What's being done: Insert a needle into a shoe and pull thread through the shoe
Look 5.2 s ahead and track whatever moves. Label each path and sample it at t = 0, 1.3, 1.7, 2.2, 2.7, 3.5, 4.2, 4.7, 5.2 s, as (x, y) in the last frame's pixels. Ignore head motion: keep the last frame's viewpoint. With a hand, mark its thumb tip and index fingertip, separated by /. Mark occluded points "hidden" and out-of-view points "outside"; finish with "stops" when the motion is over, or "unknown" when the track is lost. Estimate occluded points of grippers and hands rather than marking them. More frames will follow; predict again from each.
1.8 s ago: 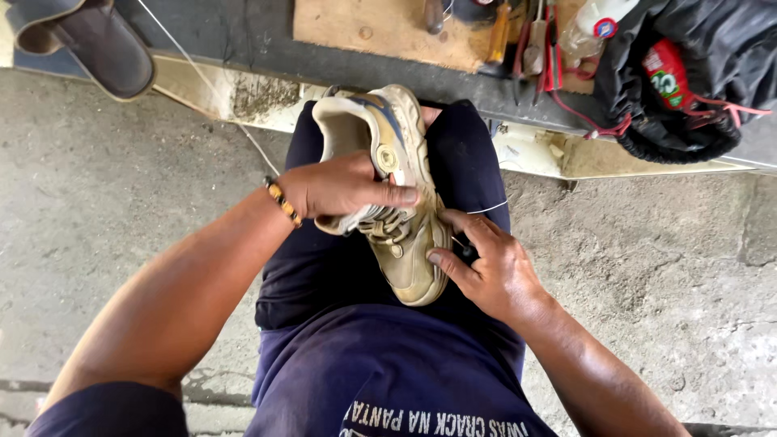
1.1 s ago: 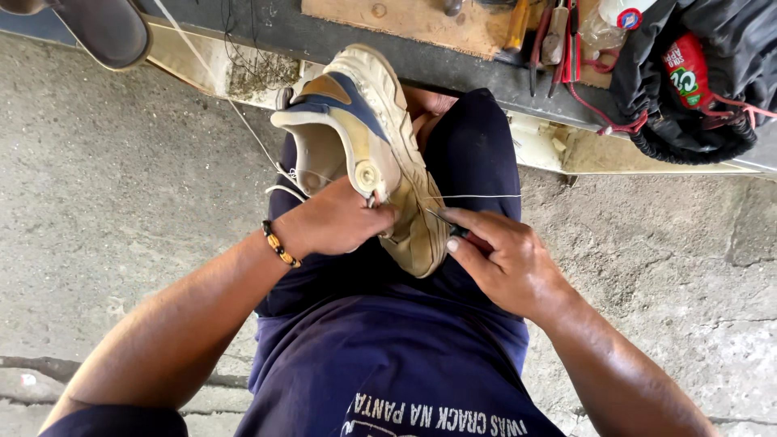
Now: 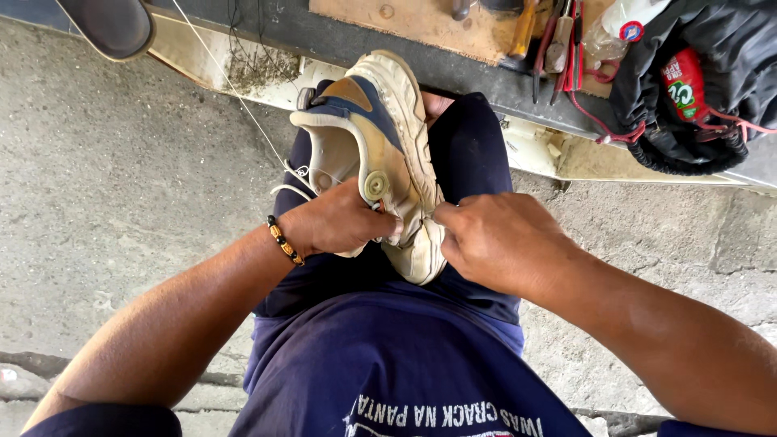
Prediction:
beige sneaker: (382, 170) (400, 186) stops
red-handled stitching awl: hidden (474, 217) (475, 219) (468, 214) (467, 213) (467, 217) (478, 223) (519, 242) (484, 218)
white thread: (243, 103) (330, 185) (343, 145) (348, 149) (267, 123) (260, 117) (460, 211) (474, 211) (333, 157)
left hand: (396, 224)/(401, 220) (317, 185)/(305, 180) (284, 122)/(294, 84) (301, 114)/(304, 124) (214, 104)/(212, 77) (362, 169)/(365, 171) (400, 212)/(402, 214) (400, 194)/(377, 198) (290, 131)/(274, 125)
right hand: (450, 236)/(448, 231) (469, 228)/(464, 210) (469, 231)/(465, 213) (467, 226)/(463, 206) (463, 227)/(464, 206) (458, 226)/(465, 210) (462, 229)/(486, 219) (525, 230)/(502, 225) (470, 224)/(468, 201)

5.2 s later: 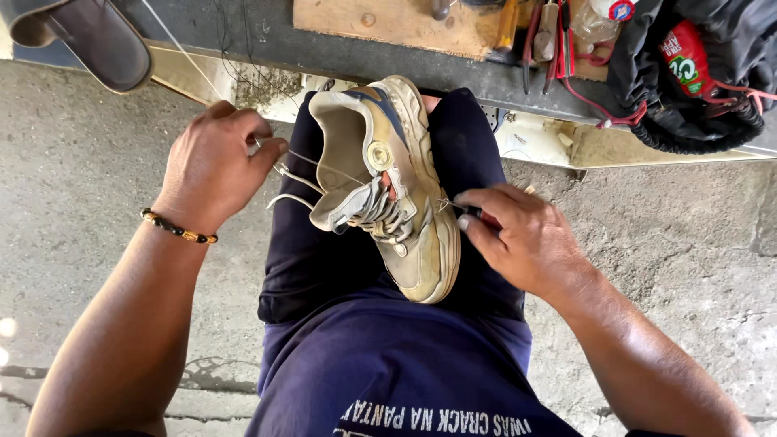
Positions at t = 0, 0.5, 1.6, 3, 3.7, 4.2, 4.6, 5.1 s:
red-handled stitching awl: (476, 214) (478, 214) (488, 218) (473, 243) (470, 243) (468, 244) (468, 238) (468, 231)
white thread: (322, 165) (451, 209) (470, 201) stops
left hand: (280, 144)/(265, 140) (351, 183)/(358, 177) (345, 176)/(355, 181) (410, 220)/(427, 200) (413, 221)/(428, 201) (414, 222)/(428, 203) (421, 230)/(431, 213) (421, 230)/(426, 220)
right hand: (462, 220)/(458, 198) (474, 218)/(467, 201) (483, 224)/(466, 184) (464, 246)/(449, 221) (464, 250)/(451, 225) (471, 244)/(451, 227) (462, 242)/(457, 239) (431, 248)/(433, 231)

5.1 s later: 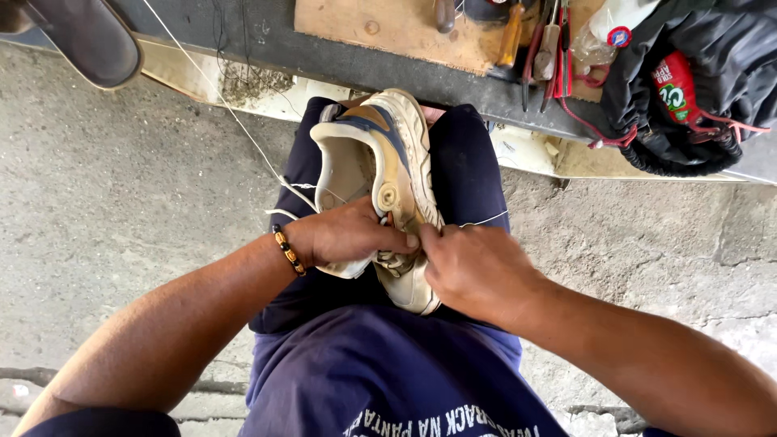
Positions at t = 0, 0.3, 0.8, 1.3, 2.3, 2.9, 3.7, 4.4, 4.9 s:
beige sneaker: (388, 200) (399, 213) (398, 215) stops
red-handled stitching awl: (470, 251) (470, 247) (469, 247) (465, 247) (471, 246) (464, 250) (525, 285) (484, 245) (494, 250)
white thread: (486, 220) (486, 220) (338, 204) (252, 155) (347, 196) (252, 163) (479, 252) (327, 189) (466, 245)
left hand: (423, 248)/(427, 237) (453, 223)/(434, 201) (294, 188)/(318, 168) (416, 222)/(415, 230) (315, 182)/(320, 184) (397, 237)/(402, 235) (381, 223)/(372, 220) (290, 155)/(284, 139) (336, 201)/(348, 207)
right hand: (432, 265)/(433, 247) (466, 258)/(472, 245) (473, 258)/(465, 239) (457, 260)/(474, 249) (462, 257)/(462, 231) (454, 259)/(474, 251) (532, 274)/(500, 276) (479, 247)/(469, 232) (499, 259)/(476, 250)

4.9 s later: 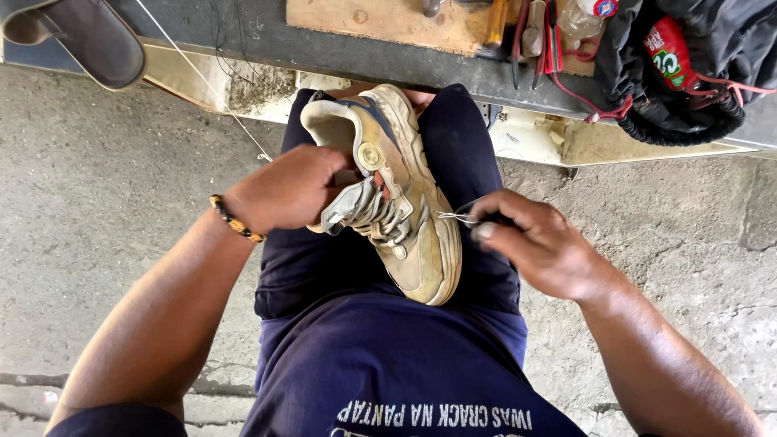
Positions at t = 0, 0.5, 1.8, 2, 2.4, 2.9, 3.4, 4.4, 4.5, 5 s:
beige sneaker: (388, 194) (388, 194) (388, 194) (379, 182) (372, 188) (368, 187) (375, 191) (384, 191) (382, 193) (375, 189)
red-handled stitching awl: (486, 220) (577, 232) (497, 226) (483, 229) (454, 229) (472, 219) (469, 242) (462, 238) (459, 237) (466, 228)
white thread: (455, 215) (485, 202) (462, 209) (474, 214) (428, 174) (443, 158) stops
left hand: (328, 179)/(341, 187) (309, 152)/(328, 155) (373, 157)/(378, 178) (404, 203)/(389, 207) (386, 191)/(371, 216) (390, 223)/(348, 222) (408, 230)/(423, 215) (423, 236)/(438, 210) (423, 235)/(438, 210) (430, 241)/(442, 212)
right hand: (491, 229)/(468, 222) (593, 211)/(583, 140) (465, 233)/(479, 225) (454, 233)/(470, 234) (428, 237)/(443, 238) (450, 232)/(451, 182) (465, 249)/(448, 221) (470, 240)/(454, 233) (464, 239)/(458, 239) (431, 249)/(439, 238)

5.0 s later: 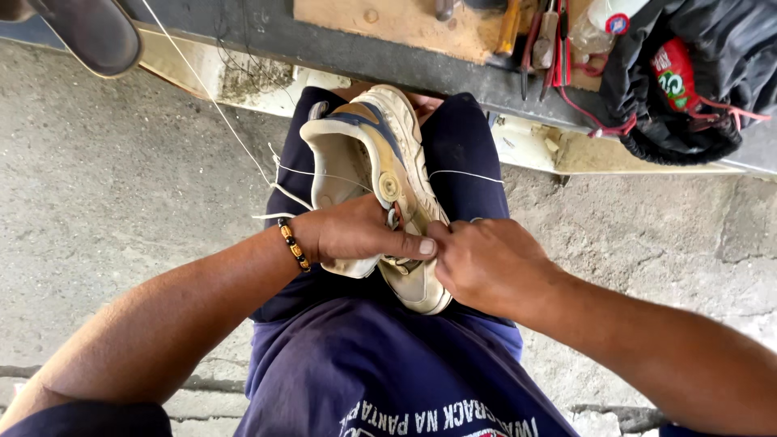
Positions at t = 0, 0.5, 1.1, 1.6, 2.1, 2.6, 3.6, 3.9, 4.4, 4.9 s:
beige sneaker: (386, 198) (402, 201) (402, 201) (397, 204) stops
red-handled stitching awl: (475, 241) (481, 233) (475, 232) (468, 238) (496, 230) (507, 257) (494, 236) (641, 246) (484, 230) (483, 243)
white thread: (461, 172) (336, 170) (378, 186) (256, 154) (466, 211) (470, 230) (463, 232) (515, 216) (457, 227) (457, 234)
left hand: (442, 256)/(451, 224) (301, 145)/(297, 125) (314, 158)/(332, 164) (397, 224)/(407, 224) (392, 208)/(374, 194) (325, 167)/(294, 173) (359, 189)/(367, 177) (310, 184)/(348, 181) (367, 196)/(353, 200) (355, 182)/(327, 191)
right hand: (437, 259)/(445, 248) (479, 247)/(472, 226) (477, 248)/(473, 227) (455, 249)/(476, 239) (459, 251)/(487, 217) (503, 244)/(480, 239) (481, 242)/(471, 222) (673, 233)/(638, 213) (464, 230)/(459, 215) (463, 236)/(477, 247)

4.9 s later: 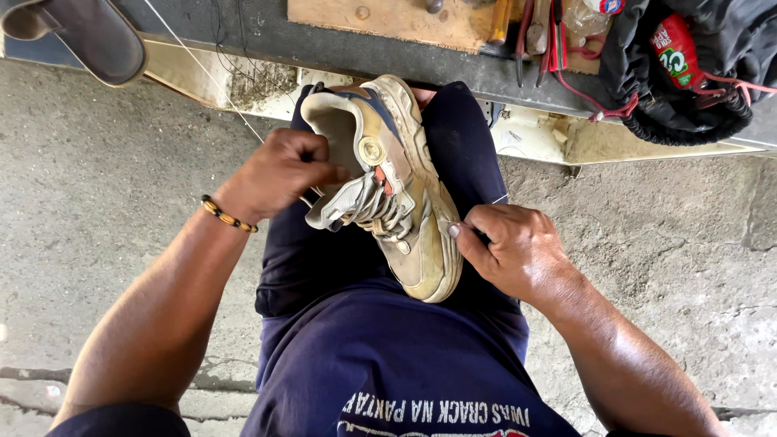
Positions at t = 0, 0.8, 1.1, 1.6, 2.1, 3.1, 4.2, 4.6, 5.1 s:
red-handled stitching awl: (476, 231) (489, 243) (488, 254) (481, 251) (483, 239) (485, 217) (484, 224) (481, 223) (471, 227)
white thread: (447, 221) (468, 228) (478, 215) (478, 215) (478, 215) (308, 146) (340, 156) (342, 167) (251, 143)
left hand: (345, 175)/(318, 185) (412, 226)/(418, 219) (418, 205)/(432, 185) (416, 203)/(432, 185) (425, 209)/(434, 196) (352, 151)/(331, 145) (313, 165)/(310, 159) (281, 145)/(295, 146) (401, 216)/(408, 210)
right hand: (456, 224)/(470, 235) (479, 249)/(471, 231) (472, 258)/(462, 229) (472, 250)/(452, 226) (461, 256)/(453, 250) (475, 230)/(471, 225) (477, 234)/(472, 220) (475, 238)/(472, 216) (457, 239)/(474, 225)

